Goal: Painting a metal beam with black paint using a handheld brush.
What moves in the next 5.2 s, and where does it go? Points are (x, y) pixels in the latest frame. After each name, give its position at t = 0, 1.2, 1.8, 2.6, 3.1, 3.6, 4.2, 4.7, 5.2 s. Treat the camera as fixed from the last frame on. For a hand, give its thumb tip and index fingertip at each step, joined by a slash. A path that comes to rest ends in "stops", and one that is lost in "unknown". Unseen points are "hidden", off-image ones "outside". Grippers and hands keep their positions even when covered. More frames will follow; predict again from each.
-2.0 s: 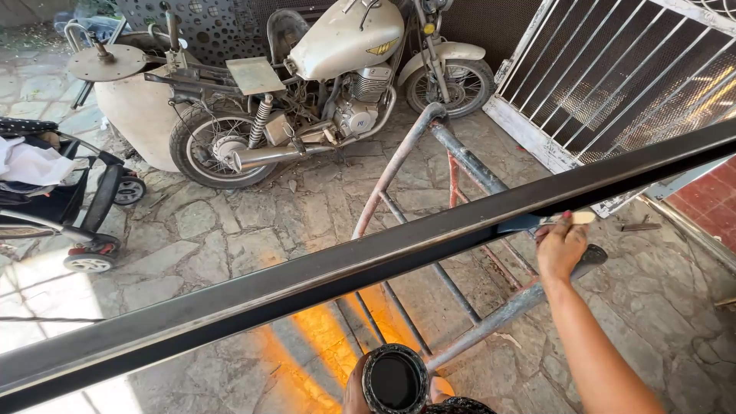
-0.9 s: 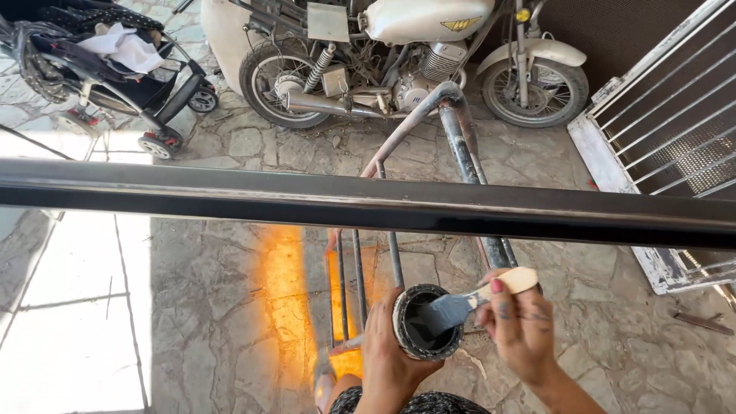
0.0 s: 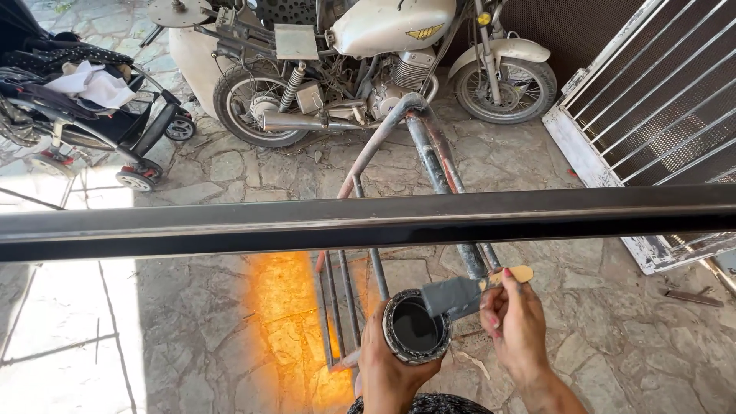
wooden-handled paintbrush: (478, 289) (451, 238) (457, 239) (479, 236) (490, 236) (497, 234) (463, 234) (563, 241) (473, 265)
can of black paint: (416, 328) (372, 308) (359, 311) (351, 311) (365, 311) (371, 312) (369, 314) (392, 312) (444, 295)
left hand: (442, 351)/(386, 300) (388, 339)/(351, 280) (378, 334)/(350, 282) (368, 336)/(336, 281) (384, 335)/(351, 280) (393, 337)/(360, 281) (402, 330)/(362, 284) (410, 342)/(381, 281) (462, 322)/(413, 263)
right hand: (506, 278)/(494, 288) (468, 235)/(461, 239) (476, 239)/(460, 247) (497, 237)/(486, 236) (503, 237)/(493, 236) (513, 233)/(504, 233) (478, 232)/(467, 233) (587, 245)/(578, 248) (484, 259)/(470, 257)

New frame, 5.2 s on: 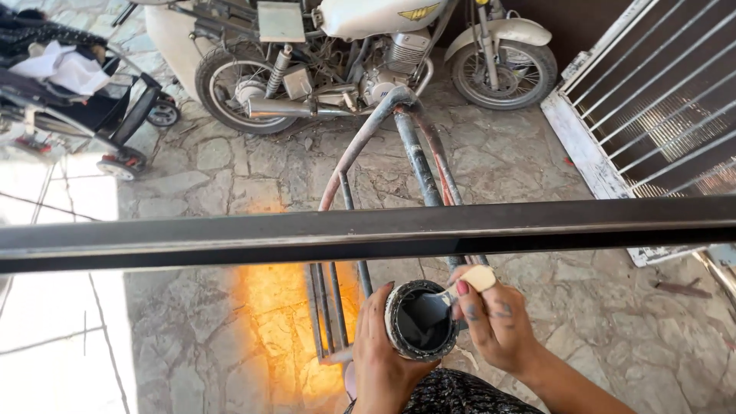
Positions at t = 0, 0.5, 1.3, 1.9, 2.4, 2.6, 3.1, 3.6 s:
wooden-handled paintbrush: (451, 296) (499, 284) (532, 268) (505, 242) (514, 243) (494, 244) (490, 246) (529, 242)
can of black paint: (421, 321) (431, 324) (421, 323) (411, 331) (411, 336) (413, 334) (416, 340) (408, 347)
left hand: (440, 350)/(389, 287) (455, 354)/(396, 297) (440, 349)/(389, 295) (433, 361)/(382, 303) (438, 360)/(388, 308) (440, 352)/(386, 307) (442, 346)/(393, 312) (438, 356)/(385, 319)
right hand: (462, 291)/(448, 284) (527, 269)/(511, 270) (563, 263)/(547, 264) (524, 240)/(501, 251) (532, 241)/(516, 252) (519, 238)/(501, 249) (514, 243)/(496, 249) (548, 243)/(533, 247)

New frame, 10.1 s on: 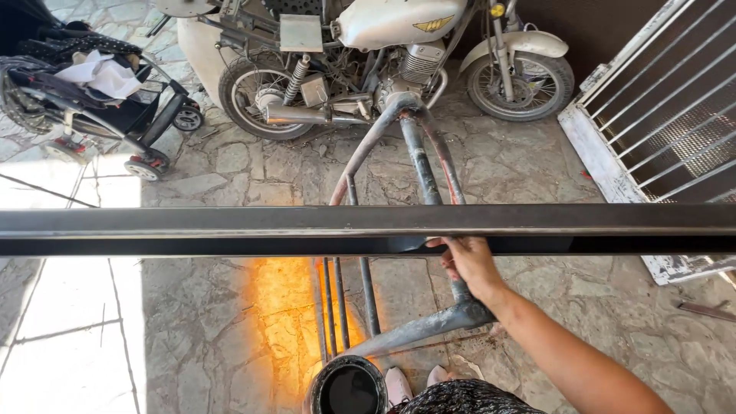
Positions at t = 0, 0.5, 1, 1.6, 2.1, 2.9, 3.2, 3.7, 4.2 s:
wooden-handled paintbrush: (430, 240) (609, 242) (687, 279) (727, 307) (684, 293) (617, 244) (668, 245) (634, 243) (606, 243)
can of black paint: hidden hidden hidden (665, 326) (640, 314) (570, 319) (556, 321) (555, 324) (564, 326)
right hand: (446, 237)/(433, 243) (625, 240)/(611, 246) (714, 275)/(697, 277) outside/(720, 302) (698, 286)/(675, 289) (639, 237)/(622, 248) (690, 238)/(681, 244) (655, 238)/(646, 244) (624, 234)/(620, 242)

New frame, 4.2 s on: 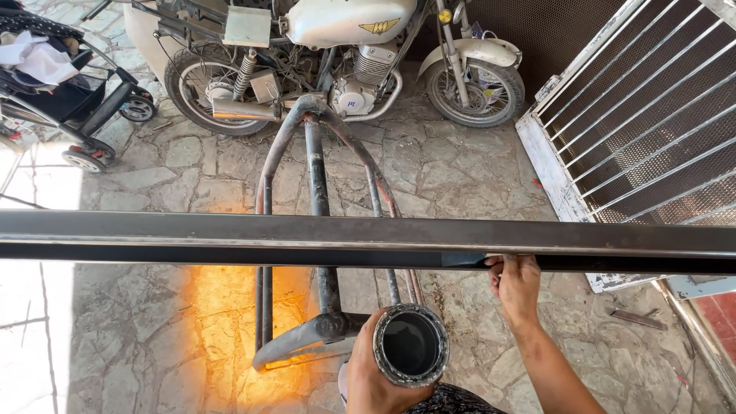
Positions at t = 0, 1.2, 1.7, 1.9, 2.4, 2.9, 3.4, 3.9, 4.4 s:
wooden-handled paintbrush: (489, 258) (477, 258) (475, 259) (544, 260) (585, 269) (611, 317) (591, 300) (585, 293) (567, 269)
can of black paint: (411, 345) (408, 344) (410, 340) (414, 339) (443, 331) (522, 329) (524, 325) (518, 319) (474, 331)
left hand: (435, 374)/(384, 309) (438, 373)/(383, 312) (447, 367)/(388, 306) (451, 365)/(391, 307) (476, 359)/(414, 299) (532, 364)/(494, 294) (533, 360)/(498, 292) (527, 353)/(491, 284) (487, 366)/(449, 299)
right hand: (505, 249)/(500, 257) (493, 255)/(483, 257) (488, 258)/(479, 261) (560, 257)/(545, 264) (599, 269)/(585, 271) (633, 309)/(612, 312) (618, 283)/(598, 289) (613, 274)/(594, 281) (590, 267)/(575, 269)

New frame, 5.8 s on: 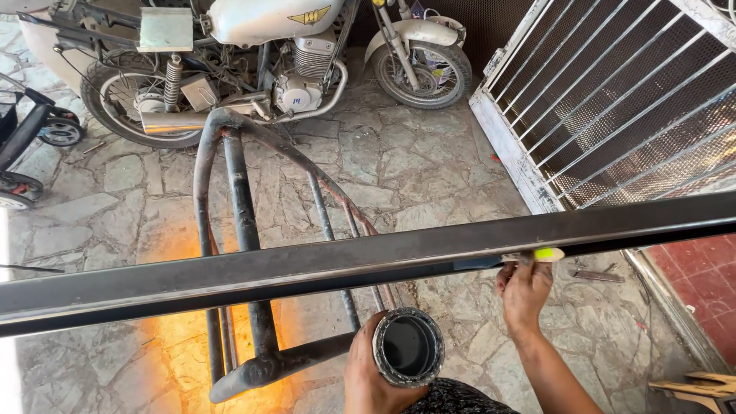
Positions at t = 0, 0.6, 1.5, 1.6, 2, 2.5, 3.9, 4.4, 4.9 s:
wooden-handled paintbrush: (509, 259) (473, 259) (545, 297) (541, 326) (496, 342) (571, 312) (515, 242) (536, 243) (507, 248)
can of black paint: (407, 347) (396, 362) (410, 373) (422, 367) (468, 361) (503, 339) (488, 357) stops
left hand: (425, 382)/(382, 314) (417, 395)/(368, 326) (434, 408)/(385, 333) (438, 402)/(398, 328) (481, 394)/(443, 320) (516, 373)/(471, 306) (515, 383)/(454, 331) (513, 384)/(455, 330) (510, 389)/(449, 329)
right hand: (526, 250)/(518, 266) (491, 255)/(480, 263) (563, 288)/(554, 294) (578, 310)/(554, 313) (502, 340)/(493, 344) (594, 303)/(577, 306) (534, 236)/(521, 246) (549, 244)/(547, 254) (522, 241)/(510, 251)

